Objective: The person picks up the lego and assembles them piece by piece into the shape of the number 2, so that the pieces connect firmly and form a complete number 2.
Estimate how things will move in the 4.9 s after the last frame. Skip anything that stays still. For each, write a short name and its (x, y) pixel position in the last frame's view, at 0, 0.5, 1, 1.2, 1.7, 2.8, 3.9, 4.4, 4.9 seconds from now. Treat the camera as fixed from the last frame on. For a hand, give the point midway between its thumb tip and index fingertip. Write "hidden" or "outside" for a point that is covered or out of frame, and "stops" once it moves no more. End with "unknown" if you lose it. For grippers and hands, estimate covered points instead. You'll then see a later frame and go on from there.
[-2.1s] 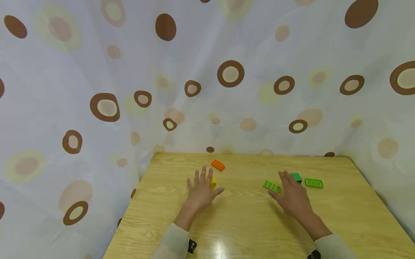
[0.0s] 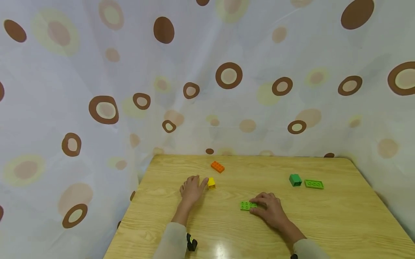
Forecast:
yellow square lego brick: (211, 183) (212, 184) (236, 193) (240, 198) (242, 199) (243, 203) stops
left hand: (209, 177) (216, 181) (242, 190) (246, 196) (248, 199) (250, 201) stops

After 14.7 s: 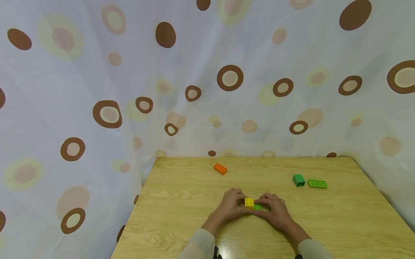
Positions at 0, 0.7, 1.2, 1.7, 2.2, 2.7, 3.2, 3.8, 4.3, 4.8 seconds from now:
lime green flat lego plate: (256, 207) (252, 208) (237, 205) (237, 206) (237, 207) (237, 207) (237, 207) (237, 207) (237, 204) (242, 189)
yellow square lego brick: (249, 203) (244, 205) (230, 201) (230, 202) (230, 203) (230, 203) (230, 203) (229, 202) (230, 199) (235, 185)
orange rectangular lego brick: (220, 168) (220, 168) (220, 168) (220, 168) (220, 170) (220, 170) (223, 173) (226, 174) (233, 175) (242, 168)
left hand: (254, 203) (251, 204) (236, 199) (236, 201) (235, 199) (235, 199) (235, 198) (234, 197) (236, 195) (241, 181)
right hand: (256, 204) (256, 201) (246, 176) (233, 168) (227, 169) (225, 167) (230, 169) (226, 168) (232, 169) (241, 164)

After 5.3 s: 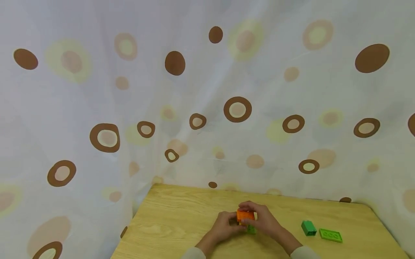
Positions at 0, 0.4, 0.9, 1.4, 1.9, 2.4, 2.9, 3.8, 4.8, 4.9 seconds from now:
right hand: (243, 209) (244, 212) (245, 213) (245, 213) (245, 214) (244, 215) (244, 215) (279, 199) (305, 210) (304, 210)

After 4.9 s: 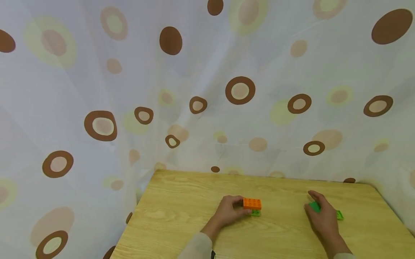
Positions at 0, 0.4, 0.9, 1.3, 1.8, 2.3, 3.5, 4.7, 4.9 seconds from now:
dark green square lego brick: (314, 207) (298, 204) (282, 204) (281, 204) (283, 203) (278, 199) (263, 195) (258, 198) (257, 197)
lime green flat lego plate: (339, 215) (319, 207) (305, 205) stops
right hand: (308, 194) (292, 192) (277, 193) (277, 193) (278, 196) (277, 193) (261, 190) (255, 194) (255, 193)

